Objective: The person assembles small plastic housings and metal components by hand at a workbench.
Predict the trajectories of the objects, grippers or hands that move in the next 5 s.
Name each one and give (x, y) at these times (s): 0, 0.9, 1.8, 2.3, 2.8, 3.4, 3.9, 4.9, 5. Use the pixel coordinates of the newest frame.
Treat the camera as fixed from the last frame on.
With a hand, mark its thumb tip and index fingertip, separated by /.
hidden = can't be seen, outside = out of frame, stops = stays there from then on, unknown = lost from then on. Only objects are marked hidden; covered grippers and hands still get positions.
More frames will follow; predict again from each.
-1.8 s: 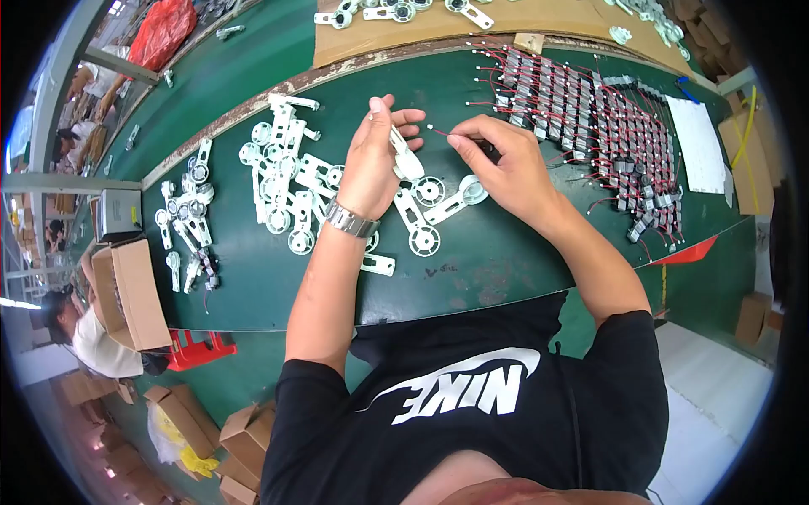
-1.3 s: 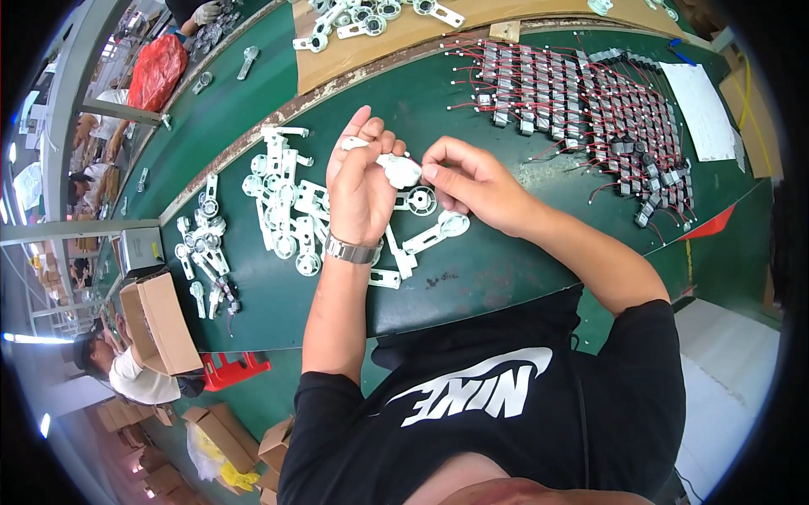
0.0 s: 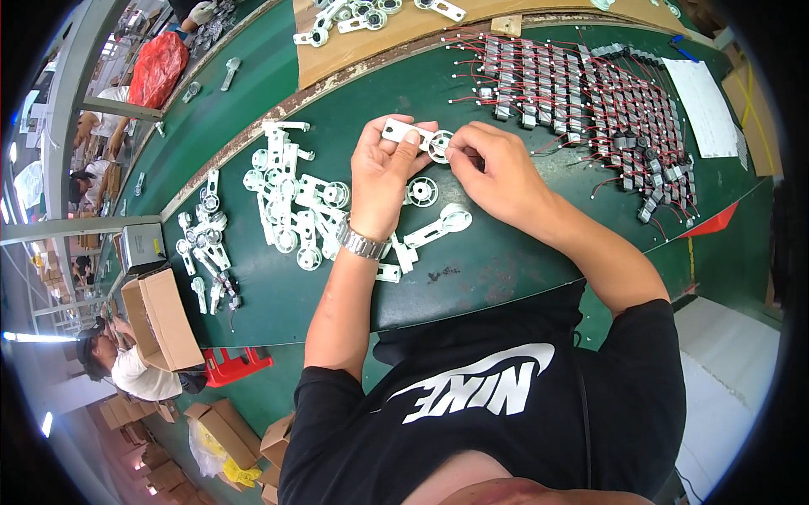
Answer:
white plastic housing: (418, 139) (418, 133) (431, 146) (424, 140) (420, 136) (433, 140) (438, 99) hidden hidden
small metal motor with wires: (470, 154) (464, 137) (456, 148) (456, 142) (444, 137) (455, 143) (463, 104) hidden hidden
white plastic housing: (439, 229) (439, 229) (439, 229) (439, 229) (439, 229) (439, 229) (439, 229) (376, 133) (373, 132)
left hand: (413, 131)/(411, 121) (414, 134)/(406, 127) (428, 141)/(421, 141) (421, 135)/(415, 133) (411, 133)/(407, 128) (426, 138)/(419, 130) (434, 154)/(396, 119) (407, 136)/(386, 135) (402, 134)/(383, 134)
right hand: (454, 154)/(458, 157) (465, 152)/(462, 132) (456, 161)/(458, 142) (458, 155)/(461, 137) (448, 144)/(449, 124) (452, 144)/(438, 135) (458, 100)/(454, 102) (507, 122)/(511, 99) (504, 120)/(508, 99)

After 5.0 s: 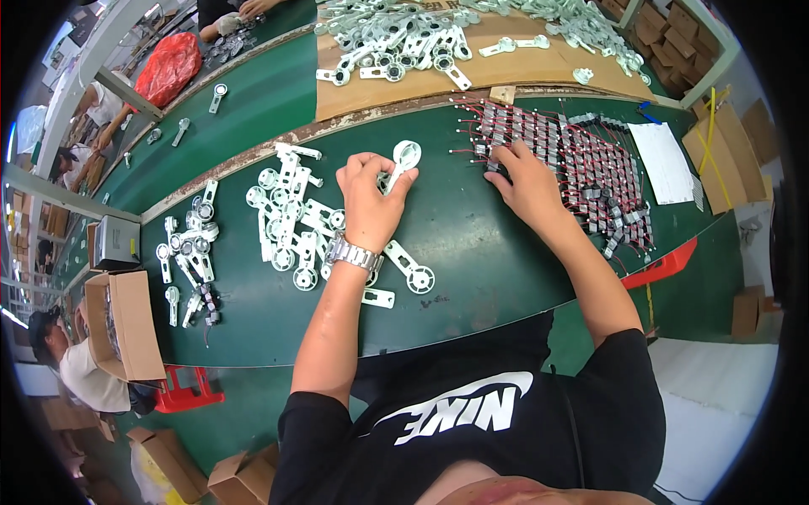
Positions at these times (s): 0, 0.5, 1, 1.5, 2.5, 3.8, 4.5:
white plastic housing: (399, 165) (393, 158) (399, 153) (407, 162) (421, 174) (427, 178) (427, 179)
small metal motor with wires: (493, 165) (496, 175) (492, 165) (488, 152) hidden hidden (481, 193)
left hand: (409, 176)/(392, 174) (408, 160)/(394, 173) (407, 162)/(399, 155) (411, 167)/(405, 161) (421, 170)/(412, 155) (435, 177)/(421, 158) (432, 176)/(419, 157)
right hand: (493, 175)/(499, 157) (484, 184)/(497, 161) (479, 165)/(480, 160) (491, 127)/(478, 133) (456, 181)/(465, 179) (453, 192)/(456, 189) (458, 186)/(462, 181)

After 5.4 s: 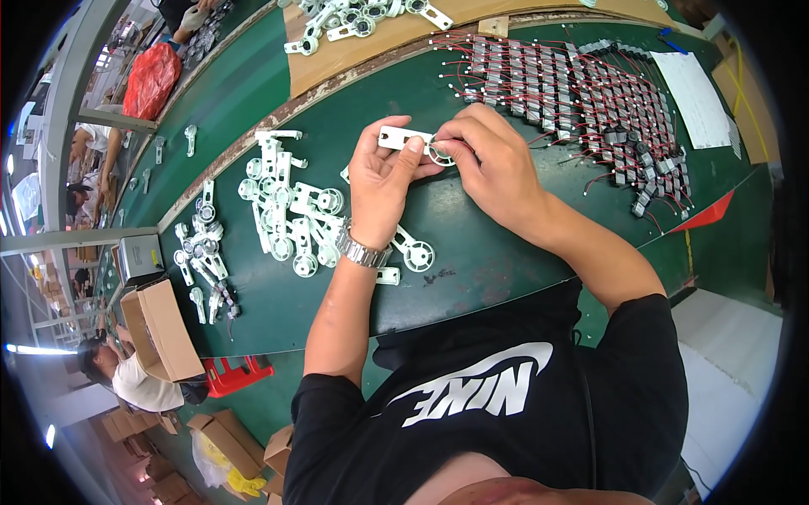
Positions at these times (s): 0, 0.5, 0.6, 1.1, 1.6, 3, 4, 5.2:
white plastic housing: (417, 143) (414, 141) (411, 139) (396, 132) (400, 134) (409, 140) (417, 139) hidden
small metal motor with wires: (475, 150) (476, 149) (477, 149) (439, 151) (439, 157) (442, 141) (439, 136) hidden
left hand: (416, 139)/(408, 120) (417, 139)/(406, 119) (413, 139)/(403, 119) (393, 132)/(379, 122) (401, 134)/(387, 125) (416, 138)/(403, 128) (421, 138)/(405, 128) (383, 156)/(366, 150)
right hand: (446, 144)/(449, 138) (446, 147)/(445, 131) (445, 150)/(445, 131) (439, 161)/(434, 140) (443, 147)/(435, 155) (443, 152)/(447, 130) (435, 144)/(423, 134) (454, 36)/(455, 32)

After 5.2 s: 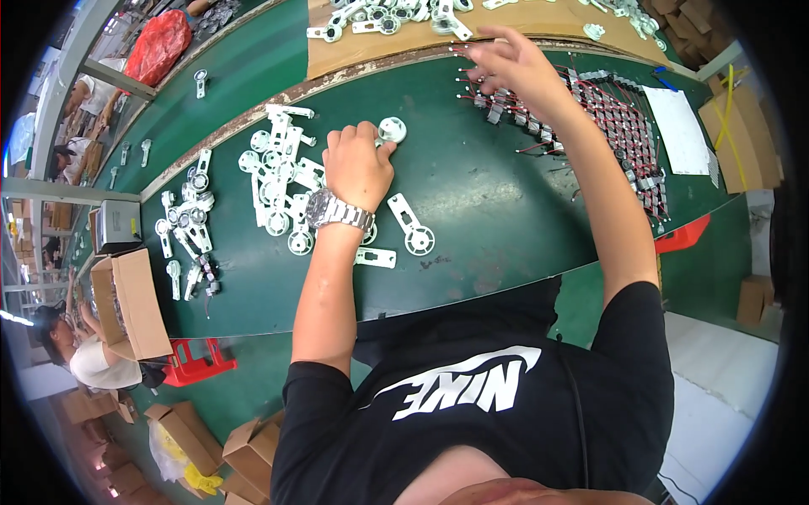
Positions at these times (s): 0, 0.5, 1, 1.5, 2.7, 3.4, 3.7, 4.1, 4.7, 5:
white plastic housing: (384, 135) (400, 121) (406, 130) (415, 135) (418, 144) (427, 146) (421, 145) stops
small metal motor with wires: (494, 115) (489, 112) hidden hidden hidden (460, 146) (450, 140) (444, 146) stops
left hand: (387, 147)/(373, 139) (399, 125)/(391, 114) (402, 133)/(408, 119) (410, 138)/(417, 124) (416, 142)/(426, 137) (430, 148)/(425, 144) (422, 143)/(417, 145) stops
right hand: (476, 46)/(475, 43) (485, 126)/(488, 105) (461, 129)/(460, 124) (462, 142)/(459, 135) (458, 153)/(448, 142) (465, 158)/(451, 124) (456, 149)/(452, 133) (448, 156)/(449, 143) (449, 160)/(449, 141) (451, 153)/(452, 138)

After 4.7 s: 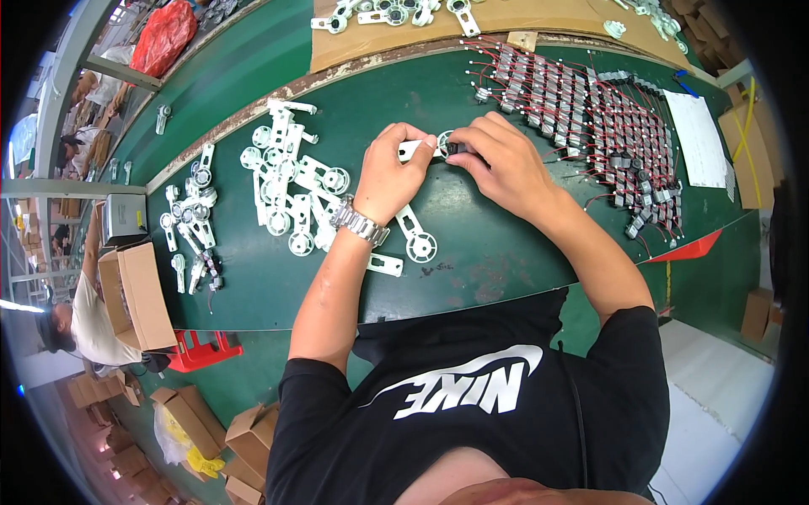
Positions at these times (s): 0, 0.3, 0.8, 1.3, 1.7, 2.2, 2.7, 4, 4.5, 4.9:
white plastic housing: (430, 146) (428, 148) (435, 146) (440, 150) (445, 149) (445, 144) (451, 144) (445, 115) (230, 50) (230, 50)
small metal motor with wires: (455, 148) (453, 146) (456, 143) (461, 147) (464, 144) (459, 138) (466, 138) (471, 94) hidden hidden
white plastic housing: hidden hidden (322, 173) (322, 173) (322, 173) (322, 173) (322, 173) hidden (345, 161) (415, 129)
left hand: (432, 143)/(424, 147) (432, 141)/(426, 143) (434, 141)/(429, 143) (441, 145)/(435, 145) (447, 149)/(440, 150) (441, 141)/(436, 145) (448, 143)/(441, 143) (346, 168)/(325, 148) (353, 164)/(332, 153) (407, 141)/(409, 118)
right hand: (458, 161)/(458, 142) (460, 155)/(461, 139) (455, 154)/(449, 136) (458, 155)/(451, 139) (460, 148)/(451, 135) (465, 130)/(445, 128) (462, 142)/(452, 138) (462, 94)/(467, 97) (536, 117)/(529, 106) (481, 98)/(489, 78)

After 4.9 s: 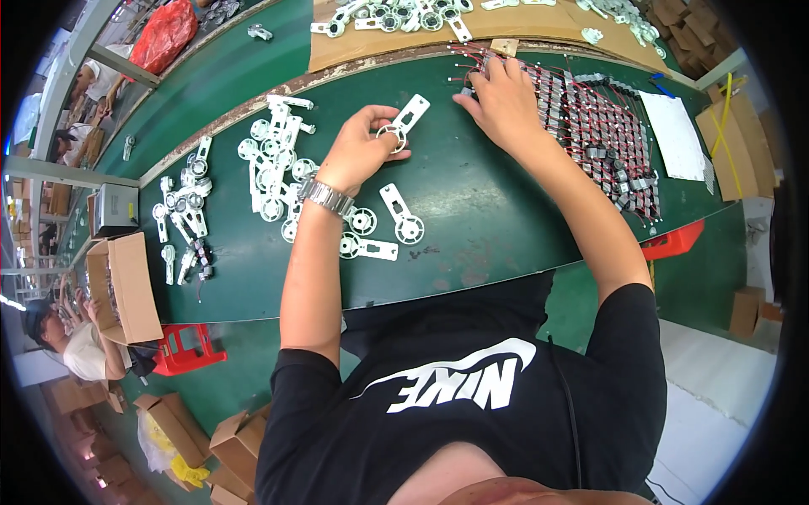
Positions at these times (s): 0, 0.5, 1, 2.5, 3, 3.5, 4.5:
small metal motor with wires: (466, 93) hidden hidden hidden hidden (456, 138) (443, 132)
left hand: (395, 136)/(398, 117) (388, 108)/(396, 107) (390, 113)/(393, 112) (408, 121)/(404, 115) (408, 121)/(409, 127) (411, 122)/(414, 124) (407, 120)/(407, 114)
right hand: (464, 99)/(472, 81) (449, 116)/(453, 104) (440, 103)/(446, 91) (426, 135)/(433, 131) (423, 138)/(427, 125) (433, 133)/(431, 129) (438, 144)/(430, 120)

